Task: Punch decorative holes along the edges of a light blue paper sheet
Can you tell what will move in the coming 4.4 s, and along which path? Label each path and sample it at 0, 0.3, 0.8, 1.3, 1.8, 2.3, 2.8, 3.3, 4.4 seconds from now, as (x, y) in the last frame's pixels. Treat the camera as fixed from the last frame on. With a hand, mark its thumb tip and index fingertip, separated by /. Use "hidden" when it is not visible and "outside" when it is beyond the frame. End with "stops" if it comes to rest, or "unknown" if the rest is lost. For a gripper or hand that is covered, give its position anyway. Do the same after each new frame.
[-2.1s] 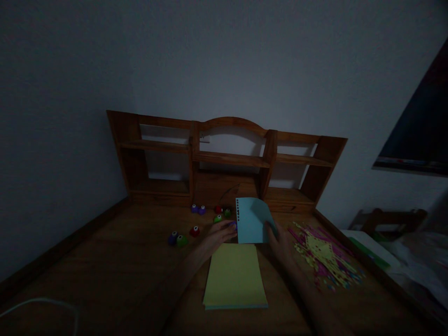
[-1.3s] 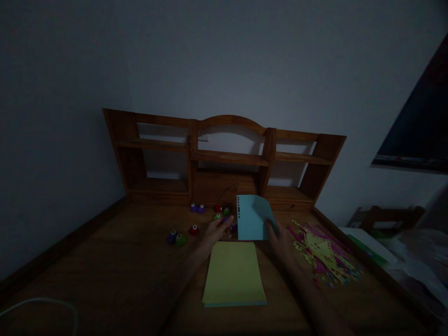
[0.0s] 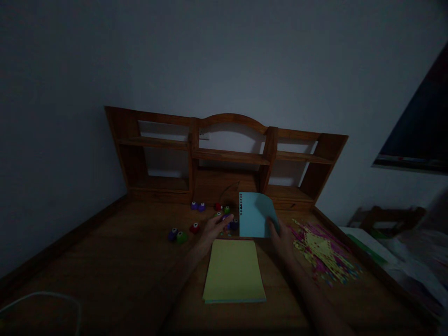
purple craft punch: (227, 220) (229, 221) (231, 222) (232, 222) (230, 223) (233, 225) (234, 227) (234, 227) (227, 223)
left hand: (231, 217)/(231, 221) (232, 219)/(234, 220) (236, 227)/(236, 222) (236, 226)/(237, 223) (238, 226)/(238, 219) (238, 230)/(239, 226) (240, 232)/(240, 231) (240, 232)/(241, 230) (232, 227)/(232, 221)
right hand: (271, 221)/(267, 218) (270, 222)/(266, 220) (270, 222)/(266, 220) (270, 222)/(266, 220) (270, 222)/(267, 220) (270, 222)/(266, 221) (270, 223)/(266, 221) (269, 223)/(265, 224) (262, 225)/(259, 227)

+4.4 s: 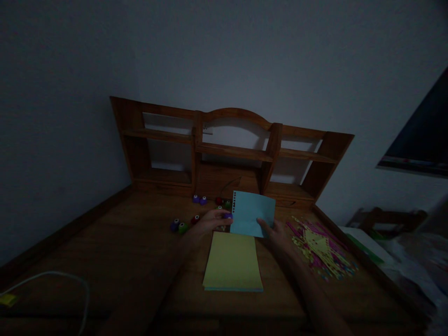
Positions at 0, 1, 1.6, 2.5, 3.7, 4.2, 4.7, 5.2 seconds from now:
right hand: (262, 220)/(259, 222) (261, 221)/(258, 223) (259, 223)/(258, 224) (257, 230)/(255, 219) stops

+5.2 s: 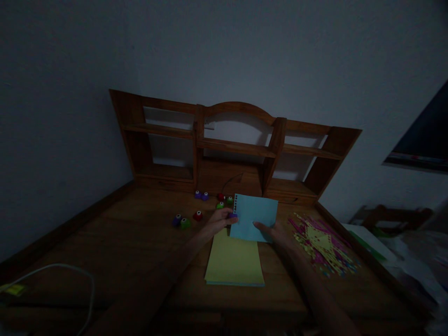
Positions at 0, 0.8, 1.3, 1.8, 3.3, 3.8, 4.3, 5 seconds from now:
light blue paper sheet: (253, 217) (256, 215) (255, 216) (256, 217) (259, 214) (262, 210) (258, 212) (256, 214)
purple craft punch: (233, 217) (234, 218) (235, 218) (234, 217) (237, 224) (223, 223) (223, 214) (225, 215)
left hand: (240, 220)/(237, 215) (240, 222)/(239, 217) (239, 221)/(238, 215) (239, 222)/(238, 217) (241, 228)/(242, 224) (235, 214)/(235, 217) stops
right hand: (259, 224)/(258, 217) (261, 221)/(260, 214) (260, 221)/(260, 213) (260, 221)/(260, 214) (263, 218)/(262, 214) (266, 215)/(266, 211) (262, 218)/(262, 213) (260, 219)/(261, 215)

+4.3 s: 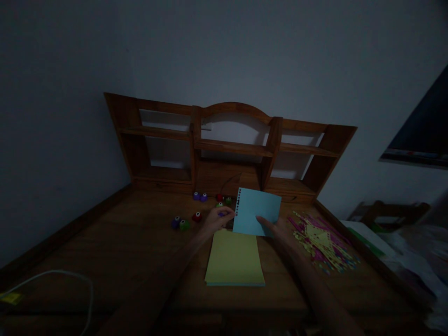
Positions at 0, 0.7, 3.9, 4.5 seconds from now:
light blue paper sheet: (257, 212) (255, 213) (243, 195) (243, 196)
left hand: (235, 213)/(234, 215) (233, 215)/(233, 216) (231, 207)/(225, 223) (234, 208)/(227, 223)

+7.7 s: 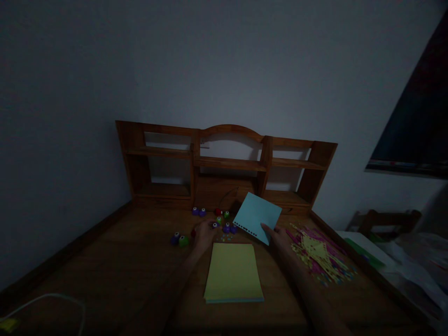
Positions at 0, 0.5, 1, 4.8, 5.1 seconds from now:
light blue paper sheet: (257, 217) (257, 217) (256, 217) (265, 214) (267, 208)
red craft punch: (194, 232) (194, 232) (194, 232) (219, 222) (225, 223)
left hand: (221, 227)/(219, 224) (217, 227)/(219, 222) (216, 217)/(221, 222) (220, 213)/(227, 214) (225, 221)/(230, 217)

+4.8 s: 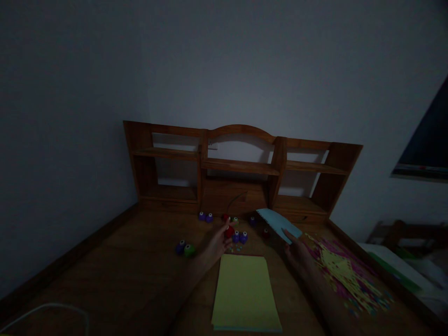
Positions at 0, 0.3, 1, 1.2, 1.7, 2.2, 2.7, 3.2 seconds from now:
light blue paper sheet: (279, 224) (283, 218) (262, 212) (258, 212) (256, 216) (250, 223) (250, 222) (251, 219)
red craft punch: (229, 231) (236, 233) (235, 226) (235, 229) (238, 234) (239, 238) stops
left hand: (229, 222)/(236, 222) (236, 231)/(240, 226) (236, 228)/(237, 223) (239, 231)/(237, 224) (243, 242)/(240, 230) (245, 245)/(243, 237) (245, 244)/(242, 239) (244, 244)/(242, 234)
right hand: (283, 235)/(286, 234) (281, 231)/(282, 236) (260, 226)/(257, 235) (256, 229)/(253, 236) (256, 232)/(252, 237) (252, 236)/(251, 244) stops

